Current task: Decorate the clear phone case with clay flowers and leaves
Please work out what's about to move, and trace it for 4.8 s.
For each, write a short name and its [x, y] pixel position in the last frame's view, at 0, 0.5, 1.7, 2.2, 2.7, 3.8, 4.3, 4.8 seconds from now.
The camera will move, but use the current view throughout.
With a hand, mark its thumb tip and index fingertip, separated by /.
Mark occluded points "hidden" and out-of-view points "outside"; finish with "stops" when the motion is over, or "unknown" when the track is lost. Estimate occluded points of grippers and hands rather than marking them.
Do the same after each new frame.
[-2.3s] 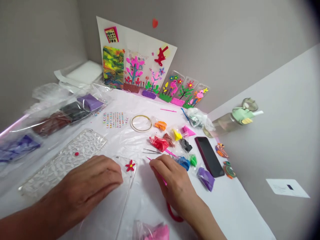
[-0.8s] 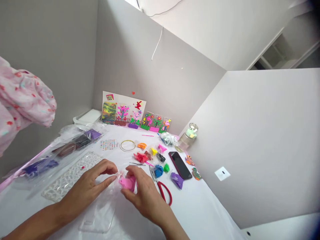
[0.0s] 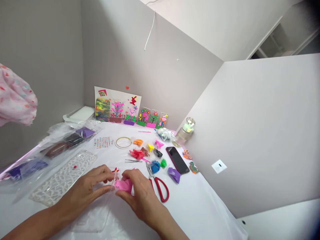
pink clay in clear bag: [123, 185] [121, 190] [125, 191] [127, 189] [130, 191] hidden [128, 218] [128, 218]
small lump of pink clay: hidden hidden hidden [107, 191] [114, 186] [106, 170] [108, 173] [107, 175]
left hand: [112, 184]/[114, 184] [113, 187]/[109, 193] [114, 187]/[116, 192] [107, 189]/[100, 198] [117, 184]/[112, 190] [112, 170]/[112, 171] [114, 176]/[116, 174] [115, 177]/[111, 181]
right hand: [113, 196]/[118, 179] [111, 199]/[116, 187] [113, 196]/[116, 191] [118, 192]/[122, 191] [122, 194]/[111, 186] [122, 197]/[124, 201] [110, 200]/[118, 193] [114, 192]/[119, 196]

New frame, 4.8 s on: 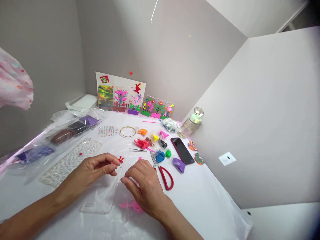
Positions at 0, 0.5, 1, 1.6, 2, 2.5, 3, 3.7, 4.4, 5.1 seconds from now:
pink clay in clear bag: [132, 207] [132, 207] [134, 192] [132, 180] [129, 180] [127, 183] [137, 183] [133, 184] stops
small lump of pink clay: [111, 163] [114, 170] [117, 178] [116, 174] [118, 178] [117, 180] [116, 164] [119, 170] [113, 169] [124, 178]
left hand: [120, 165]/[116, 169] [119, 162]/[117, 167] [123, 182]/[120, 187] [121, 180]/[120, 181] [120, 182]/[123, 184] [118, 182]/[119, 188] [115, 163]/[114, 172] [121, 168]/[118, 176] [118, 159]/[113, 173] [126, 181]/[123, 189]
right hand: [119, 179]/[124, 183] [129, 177]/[129, 178] [131, 203]/[129, 187] [122, 193]/[123, 170] [117, 190]/[122, 169] [119, 198]/[122, 176] [132, 190]/[134, 183] [115, 194]/[116, 170] [134, 161]/[129, 168] [125, 175]/[118, 170]

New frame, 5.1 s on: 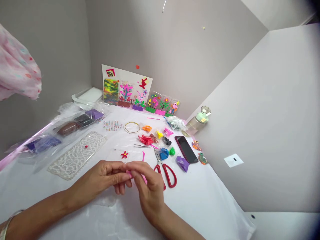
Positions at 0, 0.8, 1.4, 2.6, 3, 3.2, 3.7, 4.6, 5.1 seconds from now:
small lump of pink clay: [129, 173] [139, 165] [139, 162] [126, 172] [125, 177] [131, 169] [133, 163] [135, 165] [132, 169]
tiny pink clay petal: hidden hidden hidden hidden [121, 162] [122, 156] [119, 153] [118, 158] [115, 163]
left hand: [132, 176]/[128, 184] [123, 160]/[125, 165] [117, 153]/[120, 154] [124, 169]/[125, 174] [123, 162]/[122, 166] [120, 155]/[125, 156] [121, 153]/[123, 154] [118, 157]/[118, 159] [114, 160]/[117, 163]
right hand: [130, 170]/[124, 165] [129, 167]/[134, 165] [137, 158]/[136, 163] [119, 174]/[128, 171] [118, 180]/[126, 175] [130, 165]/[128, 164] [129, 168]/[131, 159] [131, 166]/[134, 167] [127, 170]/[127, 170]

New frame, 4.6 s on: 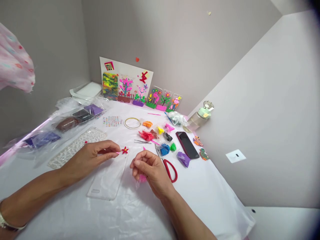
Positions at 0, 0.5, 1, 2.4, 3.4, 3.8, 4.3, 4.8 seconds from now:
small lump of pink clay: [135, 161] [132, 165] [131, 166] [130, 167] [125, 168] [124, 176] [130, 168] [130, 169]
tiny pink clay petal: [118, 153] [116, 158] [114, 155] hidden hidden hidden [110, 159] [110, 159]
left hand: [118, 153]/[119, 155] [114, 155]/[118, 159] [113, 151]/[116, 156] [115, 152]/[117, 152] [122, 168]/[124, 174] [116, 146]/[119, 146] [112, 139]/[112, 139] [114, 145]/[114, 148]
right hand: [131, 161]/[134, 163] [127, 165]/[128, 166] [126, 167]/[127, 166] [127, 166]/[130, 166] [119, 170]/[128, 168] [122, 174]/[121, 174] [128, 165]/[127, 167] [129, 165]/[127, 167]

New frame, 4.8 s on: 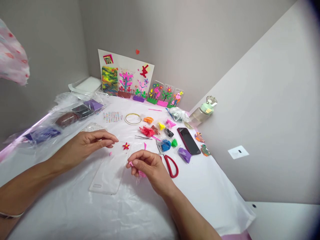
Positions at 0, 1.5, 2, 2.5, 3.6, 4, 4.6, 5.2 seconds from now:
small lump of pink clay: [131, 164] [131, 165] [130, 165] [130, 166] [129, 164] [131, 161] [127, 162] [121, 178]
tiny pink clay petal: [113, 141] [109, 146] [108, 152] [108, 152] [112, 154] stops
left hand: [114, 141]/[115, 143] [110, 146]/[109, 149] [109, 152]/[106, 155] [109, 152]/[106, 156] [111, 153]/[112, 155] [110, 150]/[114, 153] [124, 164]/[127, 168] [118, 145]/[121, 145]
right hand: [129, 160]/[128, 163] [129, 161]/[128, 163] [128, 161]/[126, 164] [127, 162]/[126, 166] [128, 161]/[127, 164] [131, 157]/[128, 159] [123, 164]/[130, 161] [115, 182]/[121, 178]

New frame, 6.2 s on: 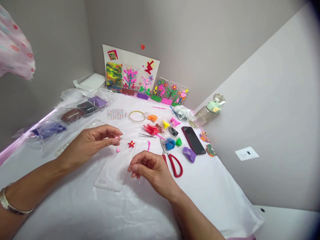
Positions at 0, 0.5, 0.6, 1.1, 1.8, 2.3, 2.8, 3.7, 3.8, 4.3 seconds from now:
small lump of pink clay: [130, 167] [131, 167] [131, 167] [131, 167] [131, 168] [130, 167] [135, 161] [130, 164] [132, 162] [136, 158]
tiny pink clay petal: [120, 139] [118, 139] [118, 143] [115, 147] [116, 150] [116, 149] hidden hidden hidden hidden
left hand: [122, 138]/[119, 137] [118, 139]/[113, 145] [119, 142]/[117, 145] [115, 146]/[116, 149] [117, 148]/[114, 152] [117, 148]/[113, 151] [121, 146]/[119, 149] [124, 149]/[122, 153] [124, 143]/[124, 145] [125, 143]/[125, 143]
right hand: [127, 167]/[131, 167] [126, 168]/[132, 167] [126, 168]/[131, 167] [127, 166]/[131, 168] [125, 170]/[130, 169] [127, 166]/[130, 169] [132, 159]/[134, 159] [125, 167]/[132, 163] [128, 163]/[130, 161] [133, 158]/[133, 158]

